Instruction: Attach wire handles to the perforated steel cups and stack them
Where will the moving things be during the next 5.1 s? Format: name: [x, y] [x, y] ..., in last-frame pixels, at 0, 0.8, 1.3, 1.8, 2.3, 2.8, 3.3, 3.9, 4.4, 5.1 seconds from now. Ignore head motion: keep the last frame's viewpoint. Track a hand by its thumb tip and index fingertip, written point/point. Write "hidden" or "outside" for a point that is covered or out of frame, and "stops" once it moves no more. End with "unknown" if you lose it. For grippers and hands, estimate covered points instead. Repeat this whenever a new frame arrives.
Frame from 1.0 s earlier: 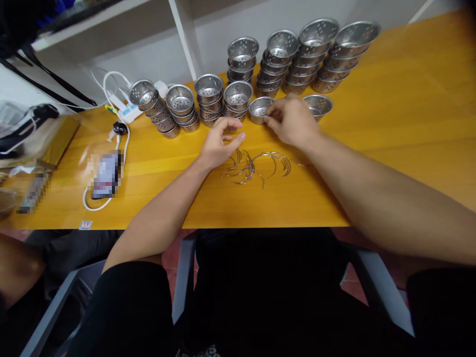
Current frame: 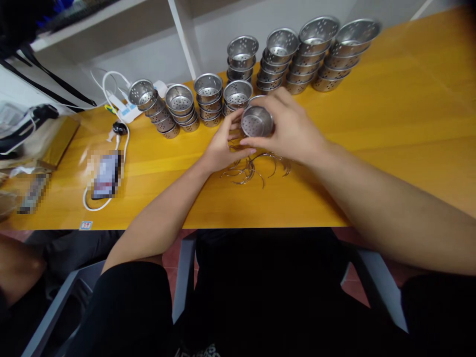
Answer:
perforated steel cup: [257, 123] [237, 127] [237, 127] [237, 126] [230, 119] [243, 133] [248, 139] [239, 129] [242, 134] [245, 134]
curved wire handle: hidden [267, 155] [266, 152] [265, 137] [268, 118] [264, 115] [250, 122] [267, 106] [251, 122] [249, 124]
left hand: [252, 148]/[244, 111] [242, 141]/[234, 116] [245, 141]/[235, 116] [244, 141]/[234, 116] [238, 130]/[234, 115] [250, 154]/[247, 124] [253, 164]/[252, 131] [245, 147]/[237, 115] [246, 150]/[243, 120] [258, 159]/[247, 120]
right hand: [241, 139]/[240, 105] [278, 155]/[275, 158] [278, 152]/[278, 152] [267, 143]/[265, 140] [261, 118]/[269, 118] [254, 118]/[265, 116] [248, 127]/[245, 128] [259, 108]/[263, 110] [245, 130]/[249, 128] [241, 128]/[245, 125]

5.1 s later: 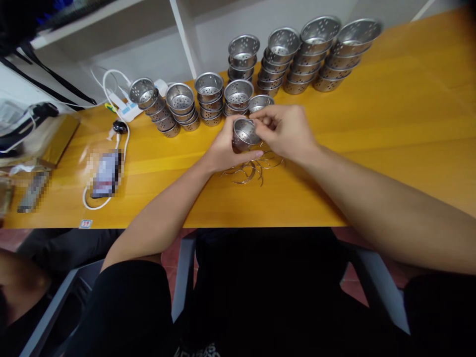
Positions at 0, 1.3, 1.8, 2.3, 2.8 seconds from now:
curved wire handle: [249, 123] [243, 134] [242, 135] [249, 118] hidden
left hand: [258, 159]/[247, 119] [251, 147]/[246, 121] [251, 147]/[246, 120] [246, 145]/[238, 114] [247, 143]/[239, 112]
right hand: [241, 127]/[245, 125] [242, 143]/[252, 137] [240, 145]/[252, 136] [247, 128]/[248, 120] [246, 146]/[245, 139]

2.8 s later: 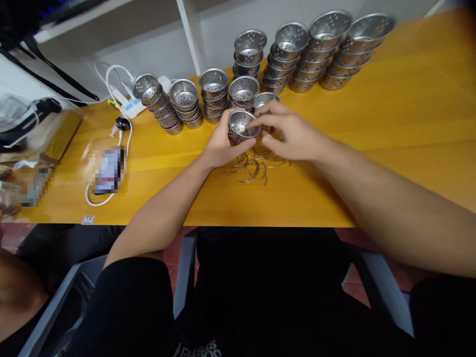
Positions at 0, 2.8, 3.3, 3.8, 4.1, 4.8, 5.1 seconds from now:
perforated steel cup: [242, 127] [273, 92] stops
perforated steel cup: hidden hidden hidden outside [233, 128] [241, 135] [240, 127]
perforated steel cup: hidden hidden hidden hidden [236, 115] [247, 119] [264, 99]
right hand: [250, 144]/[249, 137] [265, 105]/[272, 83] [268, 103]/[273, 86] [268, 105]/[273, 90] [267, 101]/[272, 97] [249, 138]/[251, 135] [270, 115]/[272, 116]

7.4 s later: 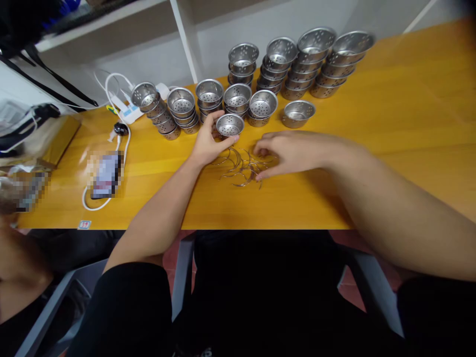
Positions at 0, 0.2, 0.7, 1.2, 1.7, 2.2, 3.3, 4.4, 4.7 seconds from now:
perforated steel cup: [229, 126] [230, 126] [231, 126] [231, 126] [223, 128] [229, 127] [237, 132] [242, 135] [240, 135]
curved wire handle: hidden [255, 163] [252, 156] [251, 153] [248, 147] [258, 118] [251, 121] [246, 128] [246, 138]
left hand: [234, 143]/[224, 114] [236, 142]/[226, 114] [236, 144]/[225, 113] [238, 143]/[227, 114] [237, 144]/[223, 111] [239, 142]/[227, 112] [244, 150]/[234, 114] [254, 149]/[243, 117] [251, 152]/[244, 120]
right hand: [256, 175]/[259, 160] [255, 168]/[256, 164] [257, 159]/[260, 159] [254, 155]/[258, 156] [252, 151]/[252, 151] [252, 120]/[251, 120] [246, 127]/[251, 126] [240, 128]/[246, 129] [244, 148]/[252, 138]

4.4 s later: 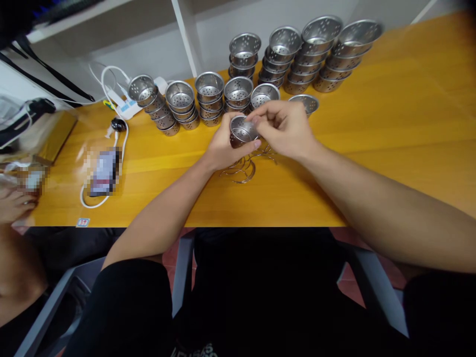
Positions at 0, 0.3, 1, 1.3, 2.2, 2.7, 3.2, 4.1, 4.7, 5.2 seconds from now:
perforated steel cup: [242, 131] [240, 131] [241, 129] [240, 127] [278, 79] [268, 89] stops
perforated steel cup: [306, 104] [306, 104] [306, 104] [306, 104] [306, 104] [298, 108] [294, 110] [332, 58] [233, 124] [234, 127]
curved wire handle: [246, 123] [247, 133] [250, 120] hidden hidden hidden hidden hidden hidden hidden
left hand: [255, 145]/[244, 113] [251, 148]/[244, 115] [251, 146]/[242, 114] [248, 144]/[238, 110] [244, 136]/[236, 107] [244, 137]/[239, 107] [243, 137]/[239, 111] [246, 140]/[241, 110] [249, 137]/[234, 109] [249, 135]/[235, 118]
right hand: [240, 123]/[246, 124] [245, 143]/[253, 133] [244, 127]/[250, 123] [245, 135]/[251, 131] [272, 98]/[278, 99] [268, 102]/[272, 85] [299, 96]/[297, 71] [295, 92]/[324, 44] [247, 142]/[247, 125] [259, 155]/[256, 156]

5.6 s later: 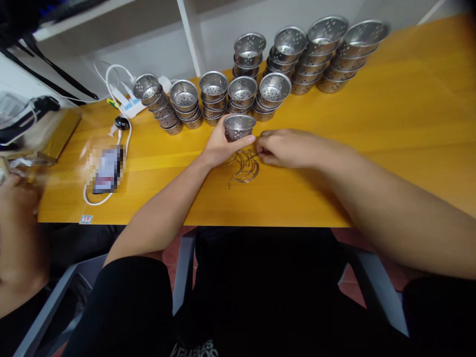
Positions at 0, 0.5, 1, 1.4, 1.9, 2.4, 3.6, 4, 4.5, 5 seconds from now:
perforated steel cup: [239, 127] [235, 121] [235, 122] [234, 120] [233, 120] [233, 121] [234, 123] [242, 130] [246, 134] [247, 134]
curved wire handle: hidden hidden hidden hidden [250, 151] [248, 148] [254, 140] [255, 122] stops
left hand: [252, 139]/[240, 118] [247, 135]/[233, 106] [247, 137]/[234, 109] [244, 137]/[230, 106] [239, 136]/[226, 103] [239, 137]/[228, 107] [243, 138]/[233, 110] [249, 146]/[241, 116] [252, 148]/[247, 118] [257, 153]/[248, 118]
right hand: [262, 156]/[262, 159] [248, 180]/[241, 163] [251, 163]/[248, 168] [252, 162]/[254, 165] [254, 153]/[255, 156] [253, 147]/[245, 153] [252, 147]/[258, 143] [244, 125]/[256, 126] [248, 125]/[248, 127] [245, 126]/[249, 125]

